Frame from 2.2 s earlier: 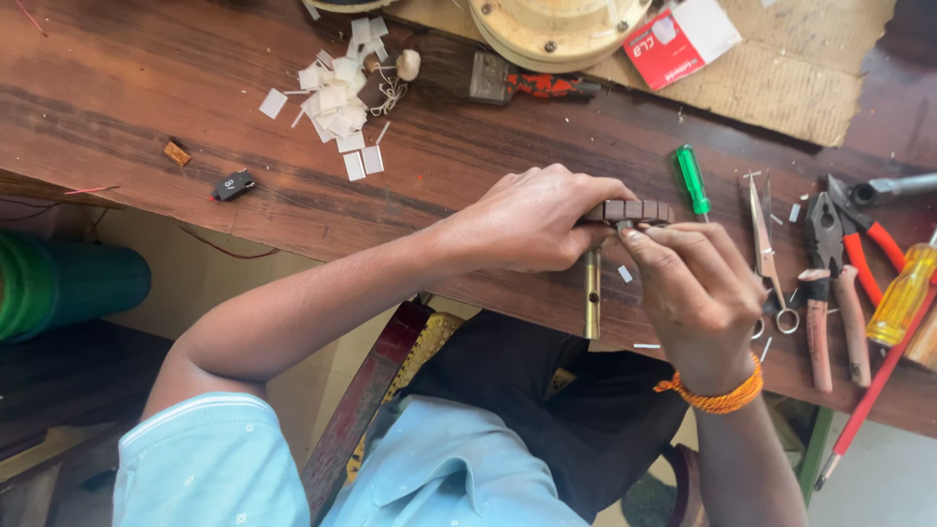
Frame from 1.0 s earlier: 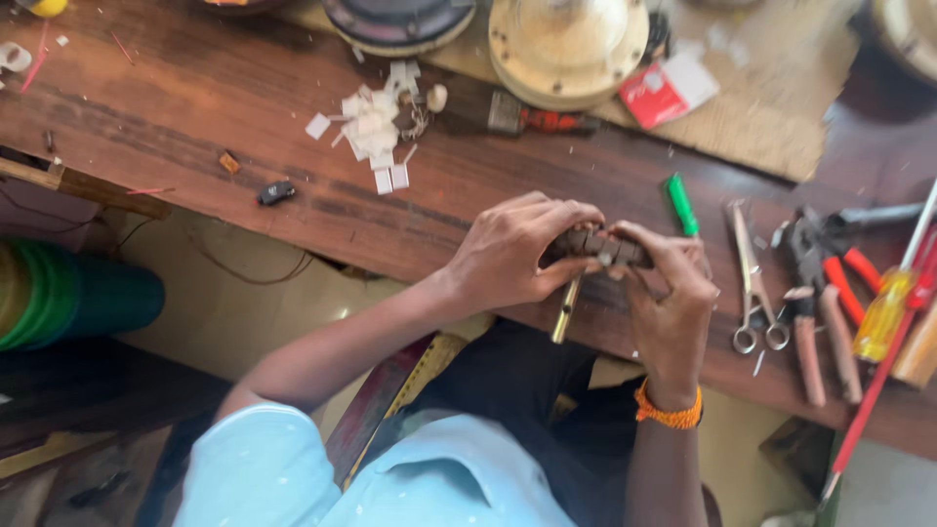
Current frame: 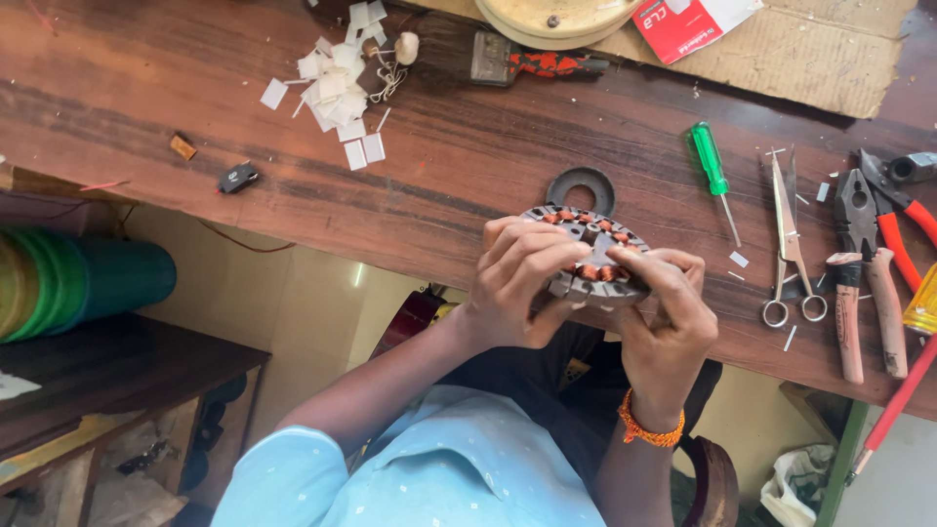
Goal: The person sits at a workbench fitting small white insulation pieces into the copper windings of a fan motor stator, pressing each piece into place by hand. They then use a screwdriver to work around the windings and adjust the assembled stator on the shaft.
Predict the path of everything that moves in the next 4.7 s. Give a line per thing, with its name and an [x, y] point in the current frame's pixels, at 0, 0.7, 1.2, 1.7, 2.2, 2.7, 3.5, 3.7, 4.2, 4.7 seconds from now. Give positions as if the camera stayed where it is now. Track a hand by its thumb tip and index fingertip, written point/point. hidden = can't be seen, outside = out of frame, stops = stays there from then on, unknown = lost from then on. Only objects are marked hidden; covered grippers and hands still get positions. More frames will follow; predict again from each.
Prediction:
fan motor stator with copper windings and shaft: [587, 252] [583, 252] [584, 267] [621, 243] [616, 233] [597, 224] [582, 227] [586, 231] [590, 243] [571, 227]
left hand: [587, 291]/[583, 251] [580, 301]/[575, 262] [553, 270]/[586, 237] [573, 252]/[633, 221] [576, 248]/[637, 220] [573, 242]/[615, 224] [518, 265]/[566, 244] [533, 272]/[582, 272] [549, 253]/[596, 216] [535, 247]/[538, 170]
right hand: [610, 293]/[628, 252] [595, 283]/[614, 268] [605, 274]/[623, 247] [644, 282]/[660, 275] [636, 276]/[626, 251] [633, 265]/[608, 254] [631, 275]/[601, 248] [630, 274]/[602, 247] [644, 278]/[656, 258] [643, 251]/[666, 196]

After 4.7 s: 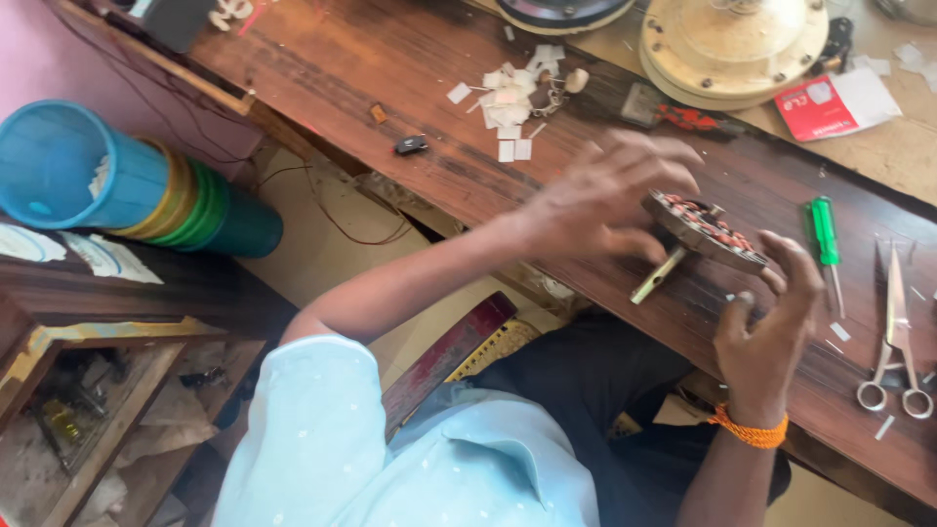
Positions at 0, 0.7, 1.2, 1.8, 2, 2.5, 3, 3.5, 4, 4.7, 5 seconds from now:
steel scissors: [896, 329] [896, 329] [892, 355] [866, 477] [727, 423] [689, 406] [859, 396] [910, 336] stops
small white insulation piece: hidden hidden [522, 90] [760, 352] [760, 368] [722, 355] [699, 348] [692, 345] [680, 345] [684, 308] [694, 304]
left hand: [657, 254]/[684, 186] [503, 67]/[491, 57] [517, 97]/[522, 68] [748, 337]/[769, 328] [760, 360]/[766, 350] [726, 344]/[722, 346] [680, 344]/[705, 323] [673, 338]/[681, 336] [671, 341]/[680, 338] [669, 309]/[671, 299] [673, 313]/[683, 301]
right hand: [749, 294]/[787, 242] [752, 286]/[762, 249] [865, 422]/[921, 406] [764, 485]/[798, 449] [651, 472]/[664, 410] [626, 469]/[629, 414] [840, 448]/[884, 420] [685, 355]/[698, 329] [687, 352]/[698, 343] [683, 315]/[692, 302] [698, 306]/[697, 302]

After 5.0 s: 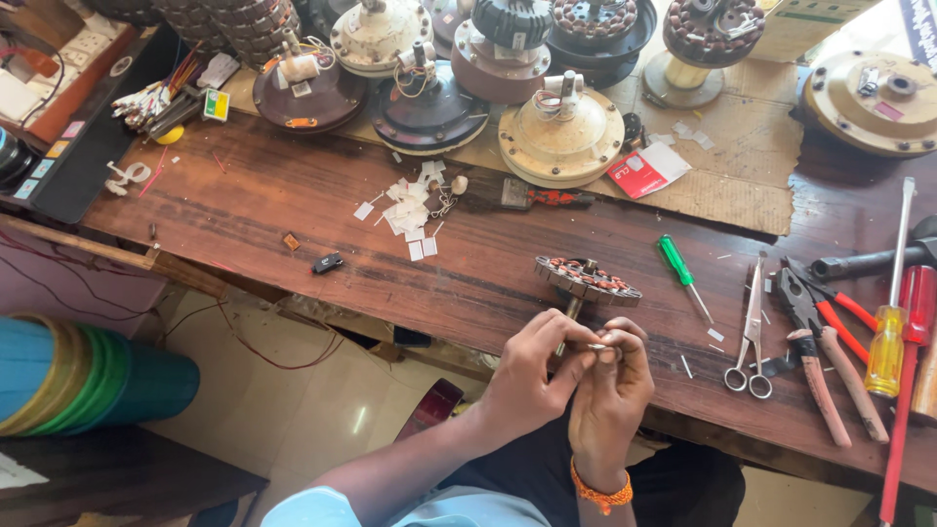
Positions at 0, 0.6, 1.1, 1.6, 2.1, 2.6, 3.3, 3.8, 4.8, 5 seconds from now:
small white insulation piece: [597, 346] [632, 365] [613, 357] [596, 368] [582, 367] [587, 386] [577, 411] [587, 414] [624, 283] [620, 284]
left hand: [583, 357]/[587, 345] [615, 378]/[615, 352] [600, 361]/[599, 350] [585, 366]/[591, 364] [578, 366]/[566, 359] [577, 391]/[576, 374] [568, 420]/[577, 400] [574, 423]/[592, 392] [599, 284]/[623, 250] [595, 283]/[618, 253]
right hand: [602, 346]/[601, 343] [651, 354]/[645, 354] [617, 355]/[626, 352] [590, 370]/[604, 368] [587, 366]/[591, 356] [582, 382]/[599, 369] [587, 407]/[581, 411] [604, 426]/[596, 416] [637, 289]/[637, 280] [633, 291]/[632, 282]

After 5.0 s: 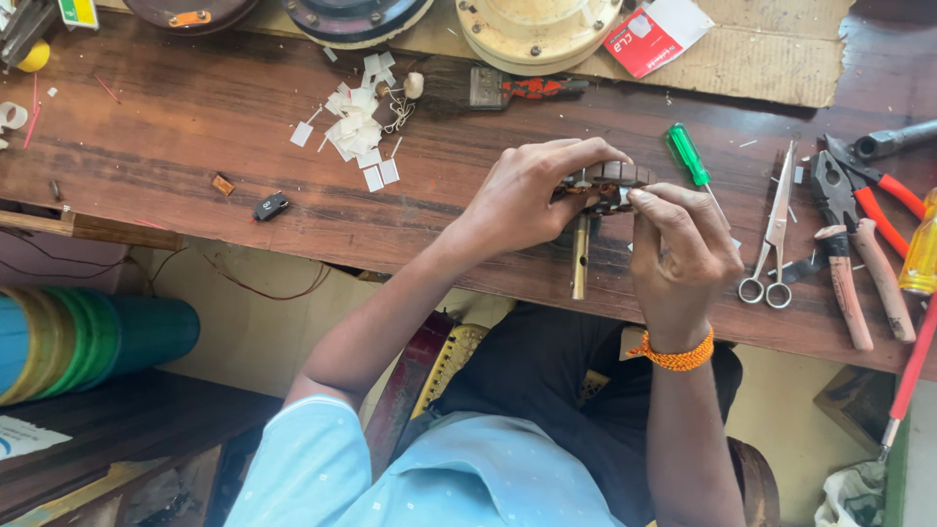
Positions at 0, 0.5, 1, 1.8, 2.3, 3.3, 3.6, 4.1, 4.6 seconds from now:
fan motor stator with copper windings and shaft: [597, 186] [593, 184] [596, 190] [606, 195] [611, 187] [599, 150] [599, 148] [607, 149] [594, 225]
left hand: [593, 196]/[620, 156] [593, 192]/[617, 161] [607, 213]/[629, 171] [600, 213]/[625, 185] [610, 205]/[629, 176] [608, 178]/[595, 165] [603, 174]/[591, 164] [601, 177]/[592, 169] [582, 243]/[607, 206]
right hand: [638, 201]/[639, 192] [639, 201]/[633, 194] [641, 200]/[648, 197] [642, 211]/[646, 207] [644, 211]/[638, 197] [641, 179]/[619, 152] [626, 174]/[614, 145] [623, 188]/[614, 159] [612, 236]/[640, 185]

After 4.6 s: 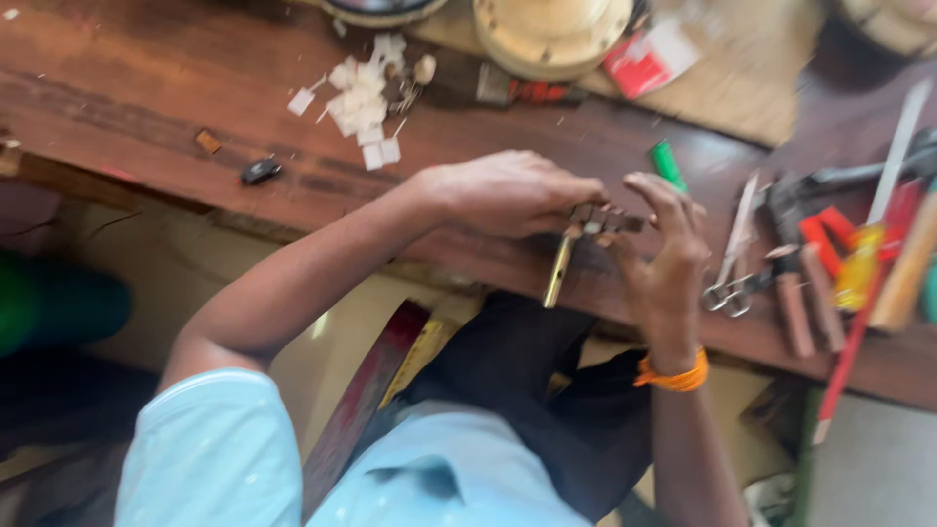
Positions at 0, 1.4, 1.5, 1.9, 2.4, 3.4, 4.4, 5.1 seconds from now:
fan motor stator with copper windings and shaft: [589, 218] [588, 215] [588, 217] [578, 231] [576, 219] [578, 209] [577, 219] [566, 227]
left hand: [573, 237]/[597, 205] [597, 231]/[580, 195] [596, 231]/[579, 197] [578, 247]/[575, 209] [531, 249]/[578, 200] [580, 228]/[575, 192] [564, 240]/[577, 195] [560, 261]/[578, 214]
right hand: [601, 232]/[632, 186] [589, 225]/[602, 194] [591, 229]/[602, 198] [583, 246]/[595, 205] [592, 229]/[597, 190] [586, 221]/[600, 182] [591, 230]/[605, 180] [583, 244]/[595, 201]

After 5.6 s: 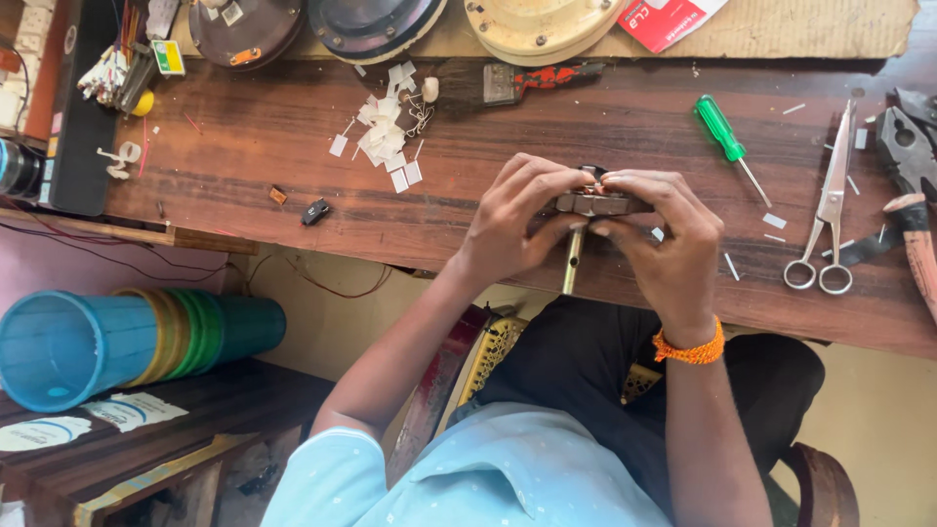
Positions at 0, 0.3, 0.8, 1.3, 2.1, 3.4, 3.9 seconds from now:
fan motor stator with copper windings and shaft: [594, 202] [592, 199] [592, 210] [598, 208] [603, 221] [603, 195] [569, 124]
left hand: [585, 220]/[582, 175] [592, 213]/[581, 176] [596, 254]/[596, 205] [572, 255]/[611, 214] [556, 253]/[588, 201] [605, 259]/[608, 207] [536, 120]/[535, 66]
right hand: [599, 218]/[614, 180] [599, 203]/[607, 178] [607, 225]/[616, 198] [620, 229]/[628, 200] [627, 270]/[612, 259] [636, 229]/[625, 215] [740, 156]/[770, 112]

